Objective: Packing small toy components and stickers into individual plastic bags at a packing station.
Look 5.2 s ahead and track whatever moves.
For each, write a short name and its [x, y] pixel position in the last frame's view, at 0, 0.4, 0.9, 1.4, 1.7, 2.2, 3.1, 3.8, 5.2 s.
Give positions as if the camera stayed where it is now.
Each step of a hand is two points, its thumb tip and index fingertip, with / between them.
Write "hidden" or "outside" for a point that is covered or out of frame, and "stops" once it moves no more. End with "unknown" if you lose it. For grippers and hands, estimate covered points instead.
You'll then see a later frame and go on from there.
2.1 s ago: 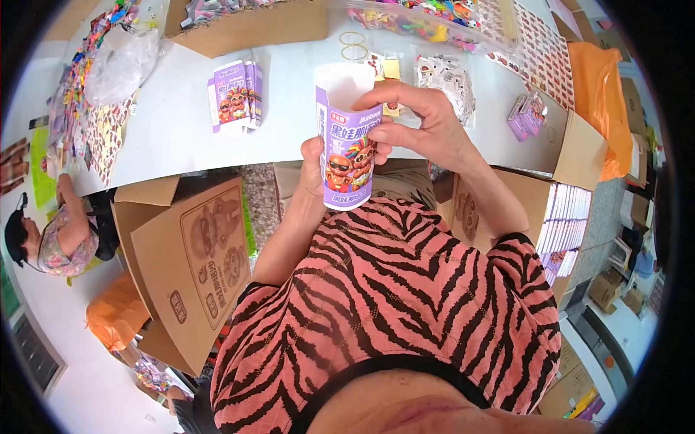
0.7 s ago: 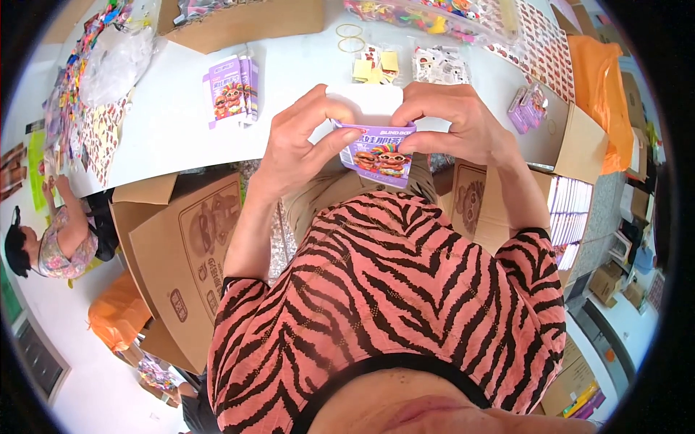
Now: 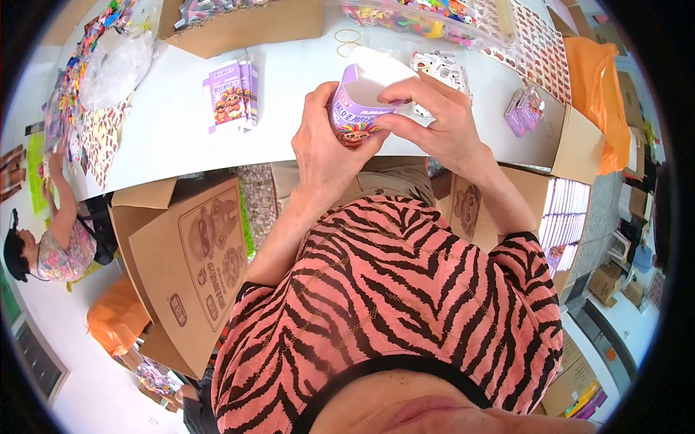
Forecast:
purple cartoon blind box: [361, 109] [362, 113] [362, 112] [354, 115] [364, 115] [373, 128] [374, 156] [373, 176] [357, 165]
left hand: [382, 130]/[333, 81] [376, 125]/[332, 81] [378, 119]/[330, 79] [387, 126]/[330, 82] [391, 128]/[329, 85] [370, 131]/[330, 97] [366, 151]/[340, 108] [367, 174]/[345, 130] [341, 146]/[327, 128]
right hand: [380, 126]/[383, 100] [373, 126]/[360, 78] [358, 129]/[355, 91] [362, 131]/[354, 88] [379, 122]/[401, 70] [391, 128]/[406, 78] [397, 141]/[385, 113] [385, 152]/[372, 143] [379, 146]/[366, 126]

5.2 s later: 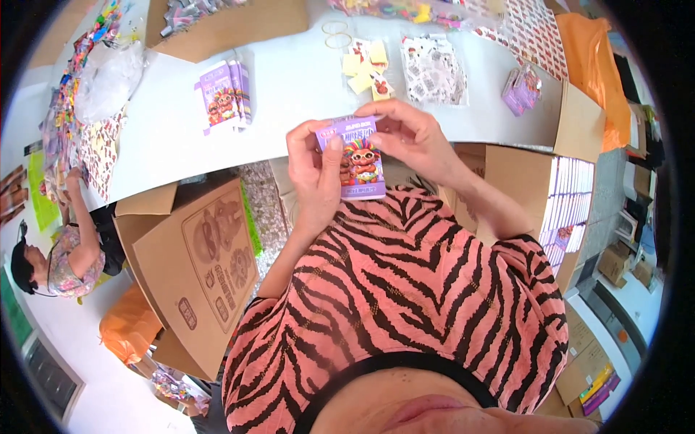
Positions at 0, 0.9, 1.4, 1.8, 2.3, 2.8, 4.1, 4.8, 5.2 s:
purple cartoon blind box: [354, 159] [297, 103] [286, 103] [288, 99] [305, 104] [324, 102] [334, 91] [345, 84] [353, 65]
red-bordered card packet: hidden outside outside outside outside [296, 71] [328, 79] [342, 72] [351, 50]
left hand: [336, 142]/[321, 125] [319, 106]/[308, 83] [303, 105]/[295, 91] [304, 104]/[298, 86] [323, 108]/[315, 91] [341, 112]/[330, 90] [351, 101]/[344, 77] [363, 96]/[359, 78] [370, 79]/[364, 61]
right hand: [374, 138]/[360, 120] outside outside outside outside [331, 53]/[301, 53] [401, 6]/outside outside outside

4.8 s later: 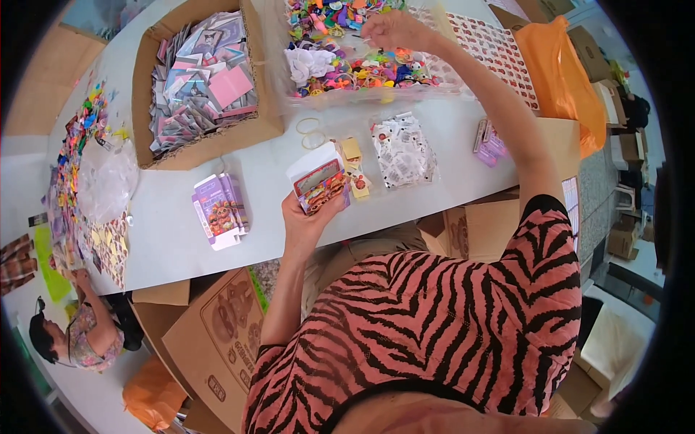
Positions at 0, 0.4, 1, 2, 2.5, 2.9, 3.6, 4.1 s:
purple cartoon blind box: [321, 187] [326, 164] [329, 186] [301, 199] [300, 199] [316, 196] [331, 192] [333, 192]
red-bordered card packet: [317, 177] [322, 153] hidden hidden hidden hidden hidden hidden
small pale plastic toy: [356, 36] [354, 35] [315, 173] hidden hidden hidden hidden hidden
small yellow-backed sticker: hidden hidden hidden hidden [351, 137] [347, 134] [337, 177] [340, 177]
left hand: [339, 197]/[334, 177] [343, 177]/[335, 157] [348, 197]/[341, 172] [321, 206]/[304, 182] [319, 207]/[305, 187] [330, 206]/[317, 186] [348, 203]/[336, 179] [349, 203]/[337, 179]
right hand: [370, 41]/[366, 38] [373, 34]/[360, 28] [329, 169]/[320, 164] [339, 179]/[316, 173] [358, 136]/[356, 130] [359, 133]/[360, 129] [399, 153]/[393, 141] [404, 150]/[404, 147]

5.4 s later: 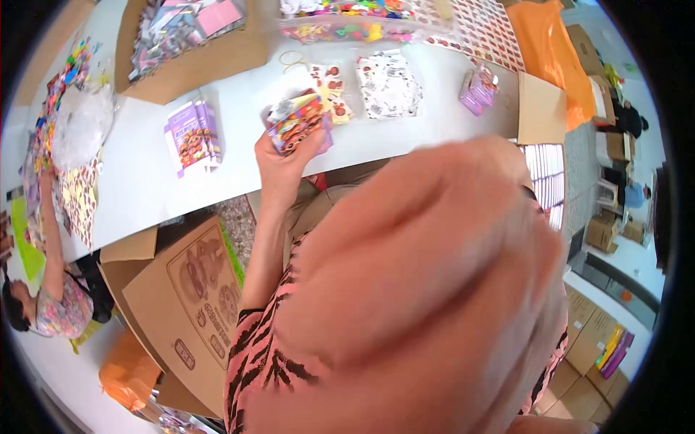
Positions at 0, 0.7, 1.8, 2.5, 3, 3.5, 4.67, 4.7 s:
purple cartoon blind box: [298, 126] [271, 142] [315, 141] [326, 195] [328, 210] [330, 207] stops
small yellow-backed sticker: [301, 102] [270, 115] hidden hidden hidden hidden hidden hidden
black-and-white sticker: [280, 112] [247, 132] hidden hidden hidden hidden hidden hidden
left hand: [312, 136]/[303, 115] [302, 146]/[284, 117] [315, 150]/[283, 116] [311, 194]/[303, 183] [316, 203]/[309, 189] [309, 193]/[310, 189] [317, 190]/[315, 192] [318, 191]/[315, 192]
right hand: [353, 297]/[323, 312] [325, 322]/[295, 319] [333, 130]/[319, 107] [335, 187]/[319, 159] [339, 195]/[329, 184] [340, 184]/[334, 183] stops

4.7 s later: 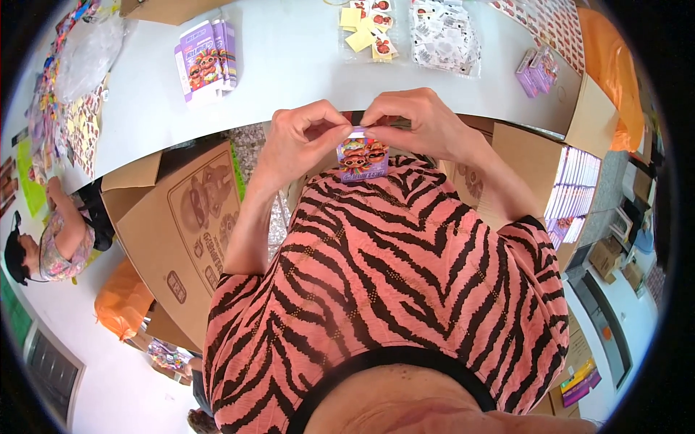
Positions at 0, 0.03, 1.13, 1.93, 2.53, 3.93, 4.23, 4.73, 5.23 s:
purple cartoon blind box: [363, 155] [363, 155] [362, 153] [355, 154] [401, 122] [560, 72] stops
purple cartoon blind box: [201, 62] [201, 62] [201, 62] [201, 62] [201, 62] [204, 53] [195, 45] [334, 99] [351, 54]
left hand: [346, 129]/[343, 131] [347, 130]/[343, 131] [349, 146]/[345, 124] [342, 149]/[338, 133] [336, 129]/[330, 100] [224, 52]/[170, 54] [214, 51]/[168, 49] [306, 88]/[357, 47] [368, 87]/[308, 22]
right hand: [374, 129]/[368, 123] [371, 129]/[366, 124] [374, 131]/[359, 126] [378, 139]/[364, 129] [402, 120]/[391, 92] [512, 52]/[515, 35] [458, 39]/[452, 19] [355, 31]/[324, 2] [367, 11]/[363, 11]

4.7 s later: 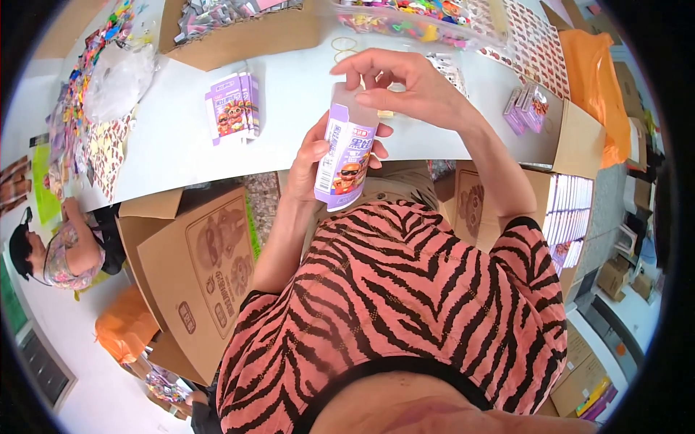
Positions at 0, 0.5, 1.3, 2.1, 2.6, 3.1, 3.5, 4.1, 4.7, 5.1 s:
purple cartoon blind box: [346, 152] [359, 113] [350, 110] [349, 121] [348, 116] [353, 119] [351, 118] [352, 126] [368, 156] [361, 161]
left hand: [324, 142]/[364, 106] [374, 141]/[323, 83] [371, 120]/[321, 77] [377, 128]/[308, 81] [372, 126]/[313, 82] [367, 129]/[320, 82] [371, 127]/[319, 81] [376, 134]/[323, 91] [363, 137]/[340, 117] [345, 134]/[336, 124]
right hand: [363, 94]/[338, 68] [372, 74]/[369, 73] [371, 111]/[366, 84] [371, 119]/[371, 103] [365, 118]/[344, 83] [370, 104]/[351, 88] [363, 105]/[357, 95] [368, 115]/[355, 96] [379, 120]/[368, 112] [384, 137]/[367, 119]

